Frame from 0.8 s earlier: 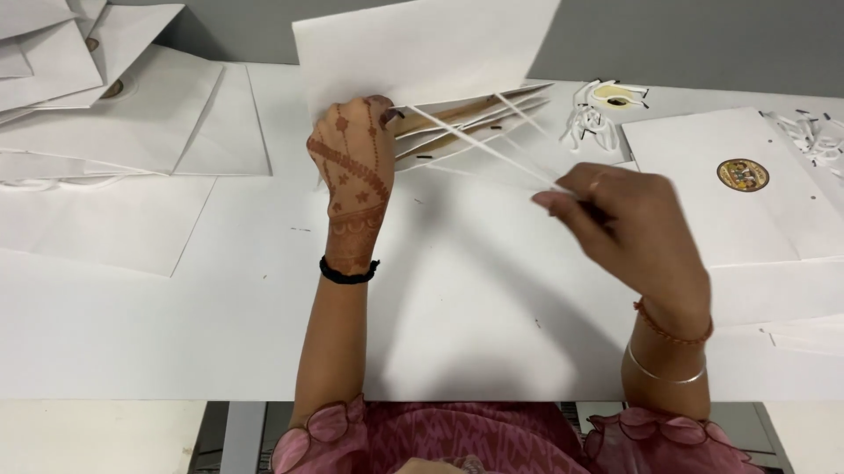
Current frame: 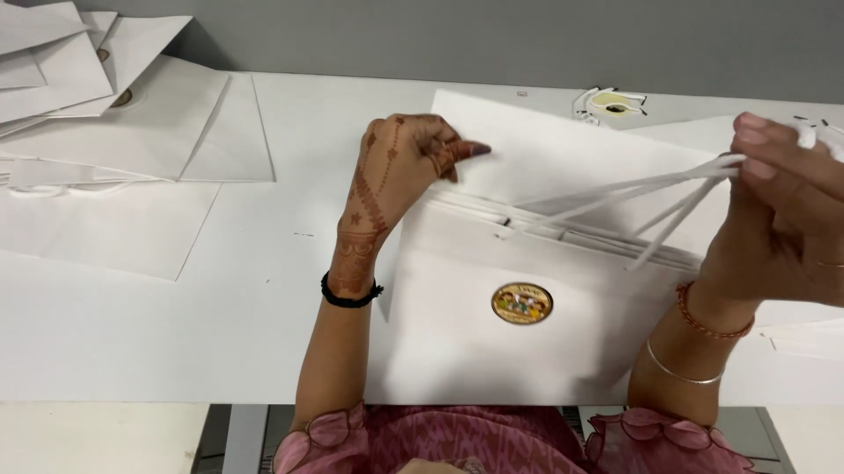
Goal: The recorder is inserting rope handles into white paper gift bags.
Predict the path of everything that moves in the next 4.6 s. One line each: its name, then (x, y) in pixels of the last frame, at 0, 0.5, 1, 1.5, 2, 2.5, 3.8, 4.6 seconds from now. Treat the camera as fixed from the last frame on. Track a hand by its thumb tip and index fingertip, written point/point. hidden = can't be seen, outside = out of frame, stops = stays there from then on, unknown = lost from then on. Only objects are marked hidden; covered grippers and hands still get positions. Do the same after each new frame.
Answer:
white paper gift bag with logo and rope handles: (541, 263) (631, 278) (589, 226) (428, 165) (435, 118) (357, 119) outside outside
white paper gift bag with logo and punched holes: (686, 134) (686, 134) (686, 134) (686, 134) (686, 134) (686, 134) (686, 134) (732, 198)
left hand: (478, 151)/(458, 153) (554, 303)/(532, 126) (486, 135)/(491, 92) (268, 88)/(265, 36) (257, 109)/(256, 66) (193, 125)/(170, 83) (402, 177)/(403, 169) (445, 242)/(455, 249)
right hand: (745, 146)/(753, 156) (843, 116)/(804, 146) (793, 76)/(827, 53) (586, 178)/(605, 73) (557, 136)/(579, 150) (538, 134)/(541, 130) (529, 212)/(530, 194) (629, 182)/(665, 176)

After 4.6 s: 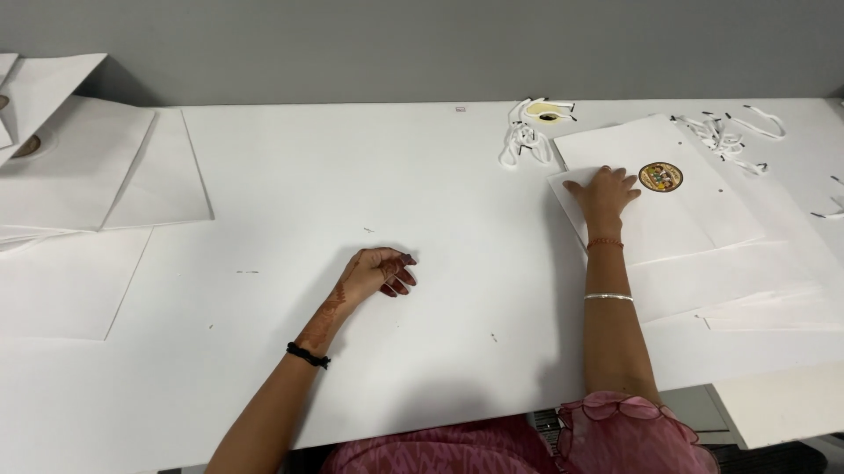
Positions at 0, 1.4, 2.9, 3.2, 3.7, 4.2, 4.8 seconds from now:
white paper gift bag with logo and punched holes: (659, 191) (759, 111) (417, 241) (429, 247) (448, 284) (448, 303) (452, 304)
left hand: (401, 259)/(413, 265) (405, 262)/(419, 267) (286, 219)/(311, 224) (296, 225)/(314, 228) (328, 209)/(311, 178) (395, 266)/(385, 246) (394, 268)/(382, 251)
right hand: (571, 183)/(601, 175) outside/(841, 152) (446, 231)/(420, 179) (437, 227)/(435, 192) (437, 230)/(445, 215) (430, 225)/(433, 217) (525, 185)/(519, 180)

